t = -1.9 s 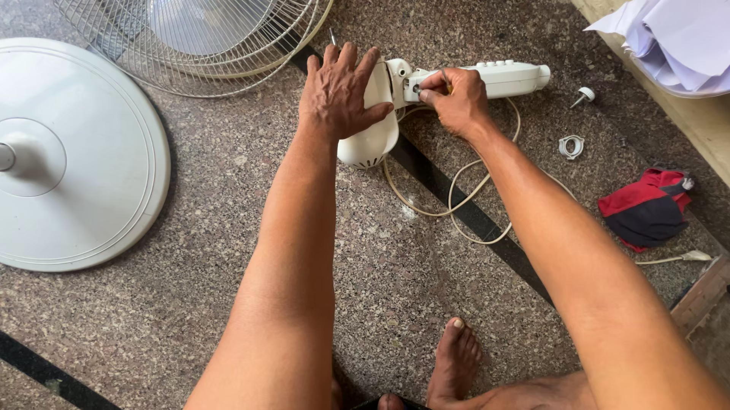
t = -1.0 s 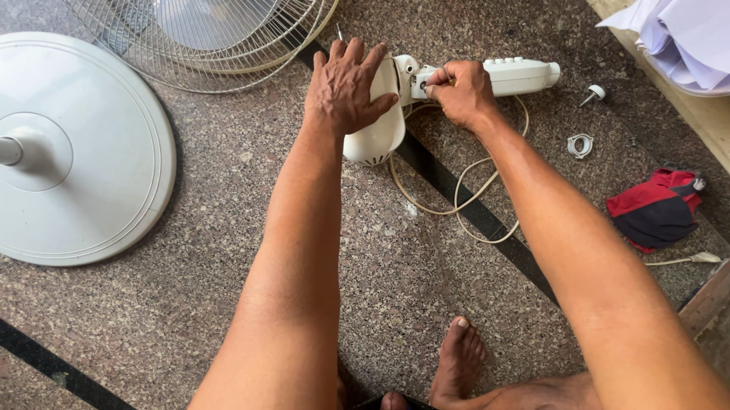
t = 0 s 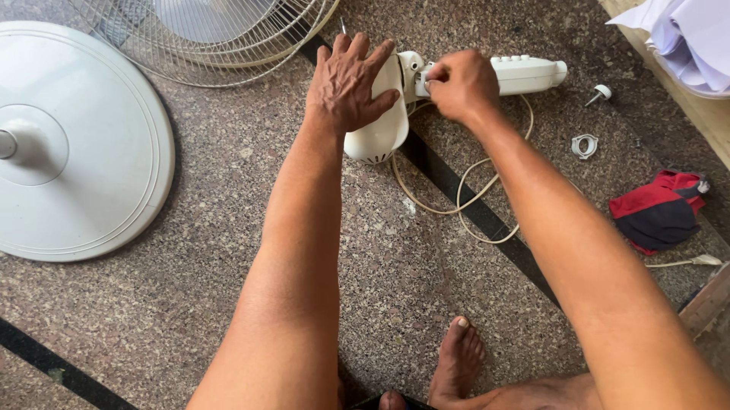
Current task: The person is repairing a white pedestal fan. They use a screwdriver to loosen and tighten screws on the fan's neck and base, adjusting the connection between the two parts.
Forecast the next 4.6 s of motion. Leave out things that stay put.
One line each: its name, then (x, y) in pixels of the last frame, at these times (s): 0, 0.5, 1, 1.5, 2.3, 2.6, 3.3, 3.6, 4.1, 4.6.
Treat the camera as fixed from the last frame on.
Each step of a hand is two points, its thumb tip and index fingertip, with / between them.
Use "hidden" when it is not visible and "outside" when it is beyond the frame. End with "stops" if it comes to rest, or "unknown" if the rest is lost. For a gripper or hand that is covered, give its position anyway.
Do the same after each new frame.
white fan motor and neck assembly: (419, 81) (418, 81) (429, 83) (432, 81) (435, 85) (432, 86) (426, 91) stops
yellow screwdriver: hidden hidden hidden hidden (547, 89) (544, 91) (540, 92) (537, 91) (534, 92) (507, 110)
left hand: (394, 95)/(387, 39) (391, 98)/(383, 44) (415, 102)/(422, 70) (424, 101)/(419, 71) (429, 79)/(418, 76) (417, 75)/(416, 84) (410, 79)/(409, 89) (415, 81)/(413, 87) (412, 87)/(410, 81) (368, 33)/(366, 18)
right hand: (435, 88)/(432, 84) (430, 88)/(433, 86) (433, 90)/(438, 98) (467, 116)/(472, 60) (479, 90)/(486, 82) (478, 92)/(485, 82) (476, 99)/(482, 86) (471, 102)/(479, 89) stops

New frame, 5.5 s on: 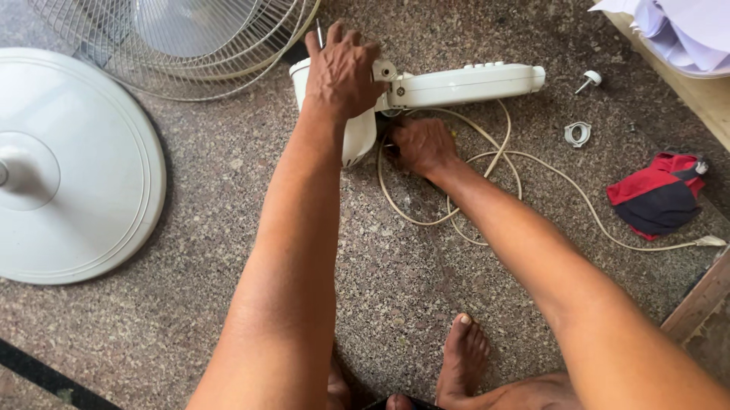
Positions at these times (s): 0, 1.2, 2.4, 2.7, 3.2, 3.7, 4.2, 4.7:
white fan motor and neck assembly: (413, 91) (408, 87) (412, 31) (413, 45) (410, 58) (411, 53) (415, 48) (410, 47)
left hand: (387, 89)/(375, 55) (389, 96)/(355, 70) (400, 60)/(361, 36) (401, 68)/(368, 45) (406, 75)/(373, 50) (404, 71)/(377, 46) (391, 68)/(377, 37) (394, 69)/(382, 47)
right hand: (398, 141)/(394, 141) (449, 58)/(441, 56) (433, 68)/(423, 70) (442, 42)/(440, 42) (403, 21)/(403, 35) (408, 39)/(400, 47) (394, 42)/(387, 26) (408, 78)/outside

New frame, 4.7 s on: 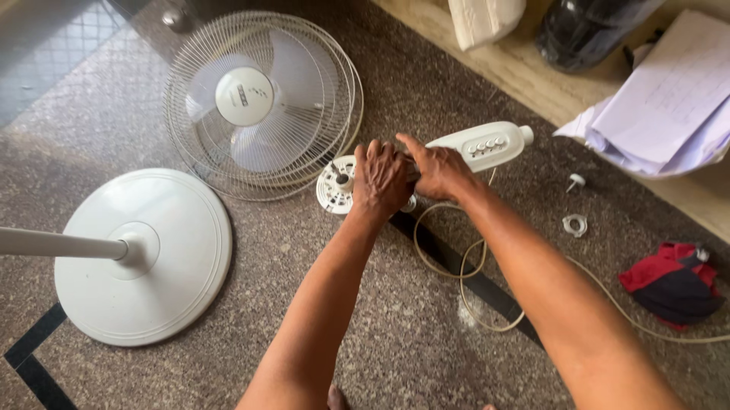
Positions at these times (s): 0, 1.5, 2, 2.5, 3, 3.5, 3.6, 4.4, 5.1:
white fan motor and neck assembly: (422, 165) (370, 164) (391, 168) stops
yellow screwdriver: hidden (438, 213) (437, 185) (433, 172) (423, 161) (415, 164) (415, 163) (409, 165) (407, 162)
left hand: (409, 180)/(401, 165) (371, 166)/(363, 164) (393, 163)/(392, 170) (389, 182)/(391, 170) stops
right hand: (422, 186)/(404, 133) (428, 197)/(414, 185) (433, 202)/(423, 185) (431, 183)/(430, 162) (418, 165)/(421, 159) (411, 165)/(414, 160) (412, 166)/(414, 161) (411, 166)/(417, 158) (403, 162)/(417, 165)

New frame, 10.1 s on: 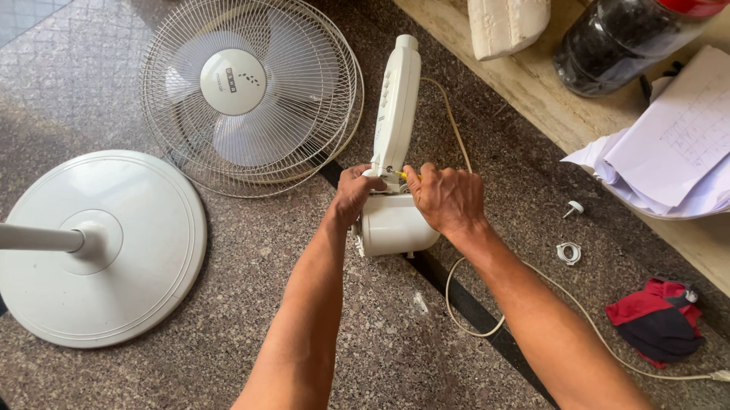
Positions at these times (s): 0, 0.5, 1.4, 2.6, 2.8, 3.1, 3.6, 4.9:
yellow screwdriver: (404, 174) (405, 170) (410, 172) (412, 176) (413, 177) (411, 176) (414, 181) (418, 185)
right hand: (405, 174)/(425, 177) (405, 171)/(422, 176) (411, 173)/(426, 172) (415, 177)/(430, 185) (417, 176)/(434, 193) (417, 177)/(427, 181) (416, 181)/(426, 183) (413, 183)/(422, 191)

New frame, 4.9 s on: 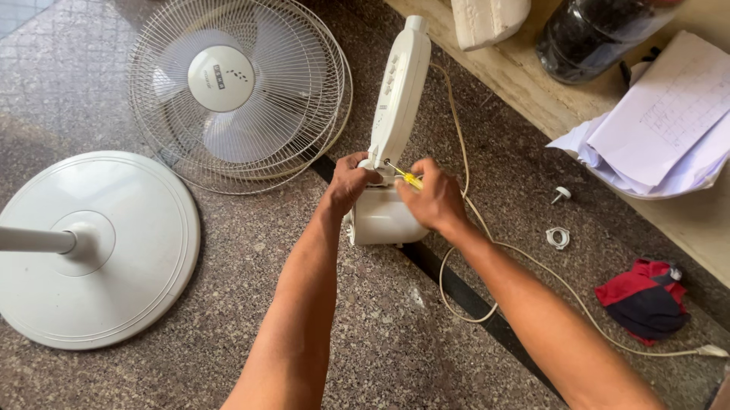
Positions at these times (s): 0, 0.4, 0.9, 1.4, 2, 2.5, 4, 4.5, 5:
yellow screwdriver: (411, 179) (402, 174) (409, 172) (414, 175) (414, 178) (407, 173) (411, 181) (395, 180) (393, 177)
left hand: (379, 181)/(381, 163) (380, 181)/(382, 163) (381, 181)/(383, 163) (381, 180)/(384, 164) (384, 181)/(387, 165) (383, 181)/(386, 164) (377, 169)/(381, 172) (376, 159)/(381, 168) (356, 138)/(375, 164)

